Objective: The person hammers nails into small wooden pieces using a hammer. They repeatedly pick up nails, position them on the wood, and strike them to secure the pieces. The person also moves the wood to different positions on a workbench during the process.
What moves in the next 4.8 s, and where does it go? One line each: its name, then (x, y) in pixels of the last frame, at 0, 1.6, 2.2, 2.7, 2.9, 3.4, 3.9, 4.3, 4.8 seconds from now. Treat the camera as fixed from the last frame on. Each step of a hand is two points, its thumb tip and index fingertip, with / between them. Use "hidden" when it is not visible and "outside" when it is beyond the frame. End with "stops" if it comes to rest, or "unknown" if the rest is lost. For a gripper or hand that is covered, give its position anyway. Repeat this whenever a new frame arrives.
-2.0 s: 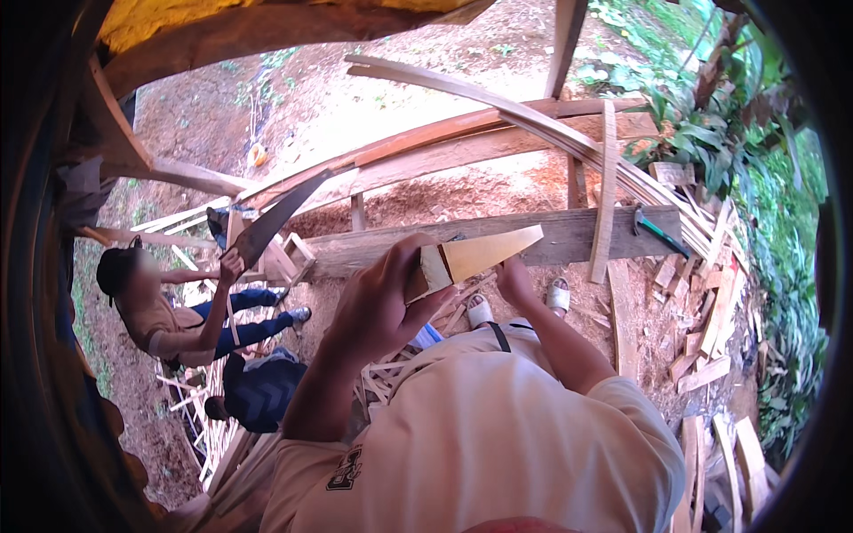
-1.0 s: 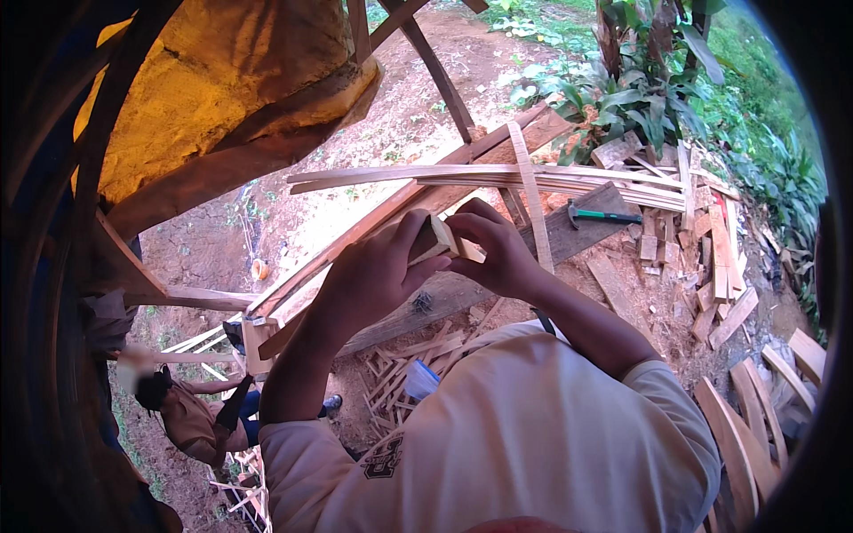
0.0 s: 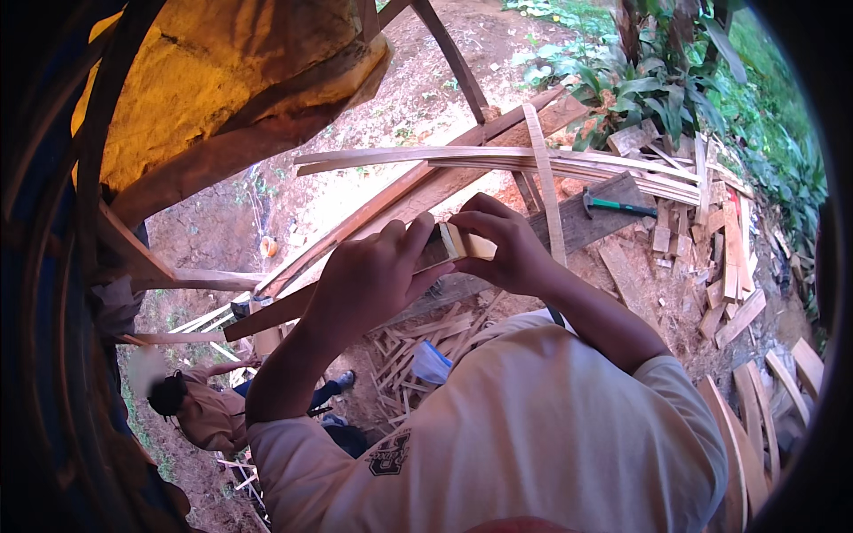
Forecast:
long tapered wooden piece: (317, 293) (319, 292) (321, 298) (328, 303) (329, 309) (329, 307) (332, 301) (321, 308) (311, 306)
left hand: (444, 269)/(421, 222) (454, 270)/(448, 221) (460, 277)/(444, 224) (460, 263)/(438, 222) (460, 262)/(439, 221) (467, 257)/(441, 217) (470, 261)/(446, 216) (456, 274)/(444, 234) (443, 283)/(432, 229)
right hand: (452, 269)/(450, 225) (450, 237)/(448, 222) (448, 241)/(447, 232) (453, 230)/(451, 221) (453, 228)/(451, 219) (460, 235)/(455, 227) (462, 235)/(463, 229) (450, 248)/(445, 246) (423, 274)/(428, 275)

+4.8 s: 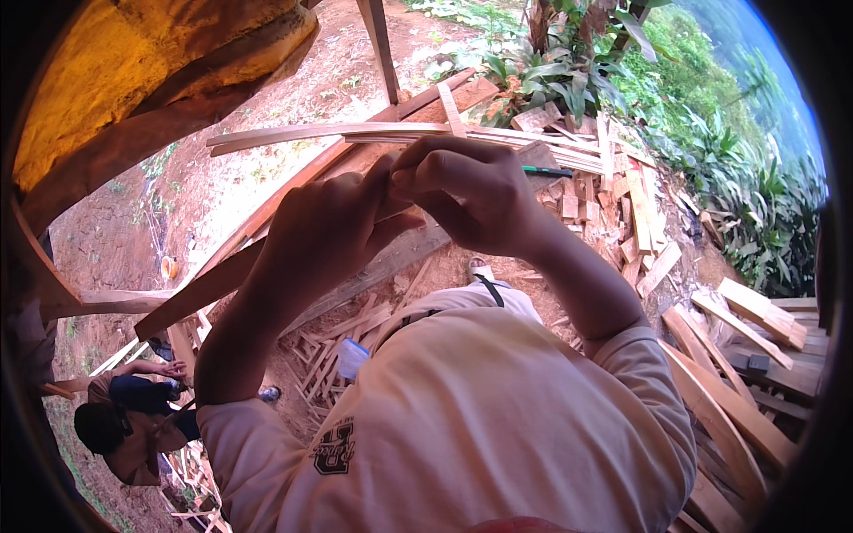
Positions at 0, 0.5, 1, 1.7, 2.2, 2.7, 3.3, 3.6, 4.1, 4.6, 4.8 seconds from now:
long tapered wooden piece: (256, 260) (252, 244) (429, 176) (526, 166) (498, 193) (500, 206) (470, 250) (446, 260) (395, 263) (382, 270) (378, 274)
narrow wooden stick: hidden hidden (537, 254) (550, 238) (553, 233) (536, 214) stops
left hand: (406, 220)/(391, 162) (423, 229)/(417, 186) (593, 234)/(597, 194) (632, 203)/(623, 170) (574, 205)/(556, 176) (558, 225)/(546, 203) (531, 253)/(516, 235) (514, 241)/(495, 227) (475, 234)/(457, 217) (458, 239)/(445, 222) (454, 245)/(439, 227)
right hand: (403, 191)/(413, 187) (435, 199)/(443, 199) (632, 204)/(638, 196) (644, 214)/(622, 175) (545, 242)/(549, 228) (532, 223)/(539, 215) (531, 221)/(546, 214) (556, 270)/(560, 268) (592, 304)/(595, 308) (532, 247)/(527, 246) (490, 228)/(487, 229)

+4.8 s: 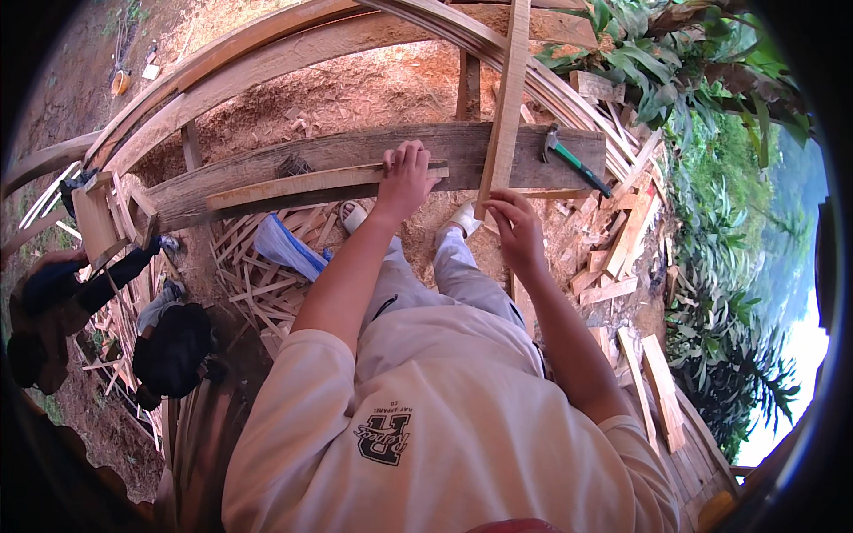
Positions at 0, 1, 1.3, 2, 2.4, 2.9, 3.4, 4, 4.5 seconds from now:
long tapered wooden piece: (327, 179) (329, 206) (329, 199) (333, 186) (339, 187) stops
left hand: (434, 180)/(427, 153) (404, 220)/(423, 200) (404, 202)/(419, 181) (415, 192)/(434, 174) (424, 186)/(431, 164) stops
right hand: (491, 206)/(486, 203) (447, 237)/(445, 234) (453, 230)/(450, 227) (478, 183)/(477, 177) (477, 178)/(479, 167) (467, 174)/(467, 159) stops

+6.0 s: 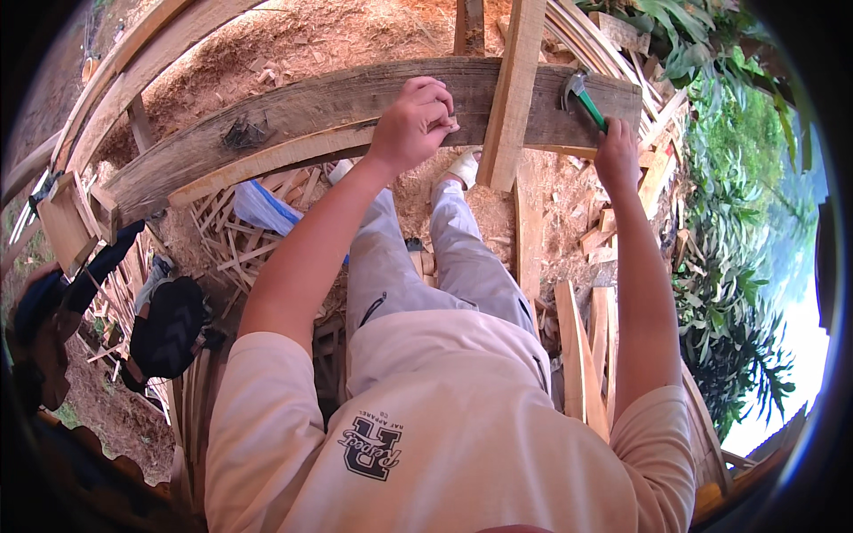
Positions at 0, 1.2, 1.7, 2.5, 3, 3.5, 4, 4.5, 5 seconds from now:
green-handled claw hammer: (597, 117) (494, 177) (507, 191) (517, 208) (513, 209) (484, 188) (529, 226) (522, 221) (497, 209)
left hand: (452, 126)/(441, 125) (438, 125)/(442, 122) (443, 123)/(441, 124) (427, 113)/(426, 67) (413, 91)/(400, 53) (411, 93)/(398, 57) (414, 92)/(401, 58) (422, 106)/(424, 66) (453, 146)/(474, 116)
right hand: (602, 133)/(607, 123) (500, 207)/(501, 179) (505, 210)/(508, 186) (520, 255)/(527, 236) (506, 233)/(514, 224) (499, 235)/(507, 222) (507, 237)/(516, 225) (514, 243)/(520, 235) (503, 241)/(511, 233)

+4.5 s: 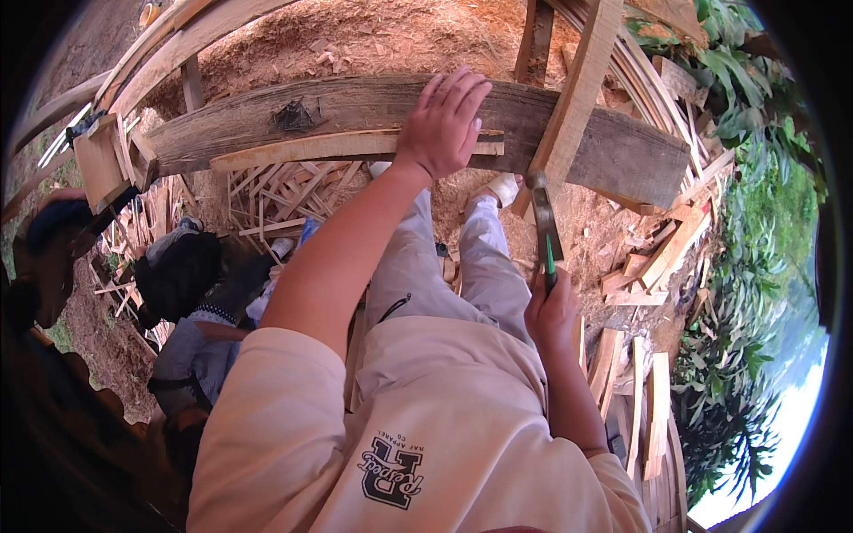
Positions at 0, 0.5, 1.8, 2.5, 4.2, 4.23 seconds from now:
green-handled claw hammer: (549, 256) (528, 239) (529, 256) (523, 224) (523, 246) (523, 241)
left hand: (478, 123)/(487, 85) (499, 169)/(526, 144) (507, 162)/(527, 147) (505, 163)/(525, 146) (509, 163)/(533, 135) (508, 164)/(532, 137)

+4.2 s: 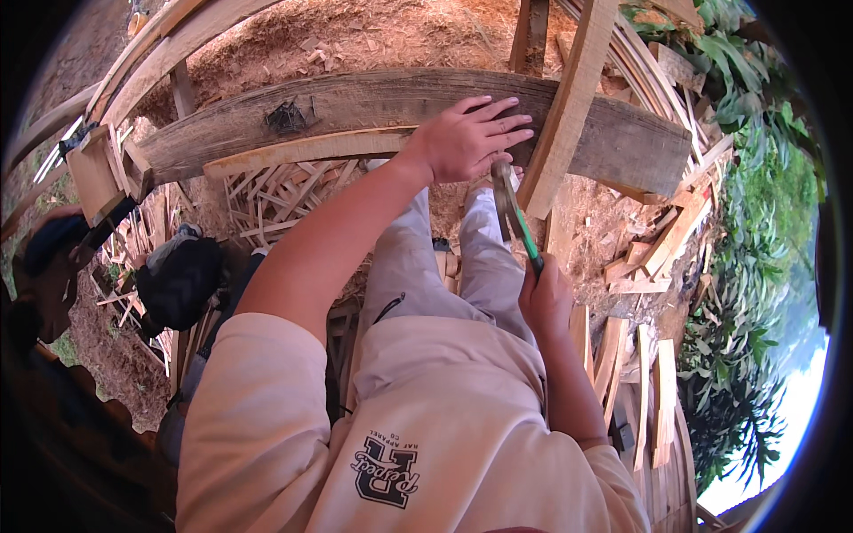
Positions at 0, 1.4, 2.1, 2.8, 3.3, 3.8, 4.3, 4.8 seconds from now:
green-handled claw hammer: (525, 236) (546, 268) (522, 214) (544, 241) (520, 275) (508, 221) (506, 306) (507, 220)
left hand: (506, 158)/(530, 130) (506, 156)/(526, 137) (503, 156)/(521, 135) (467, 117)/(500, 87) (467, 104)/(473, 65) (462, 105)/(468, 66) stops
right hand: (527, 265)/(535, 259) (531, 269)/(541, 268) (527, 259)/(538, 253) (536, 273)/(544, 268) (523, 273)/(535, 266) (525, 268)/(531, 257) (524, 283)/(536, 276) (529, 266)/(536, 254)

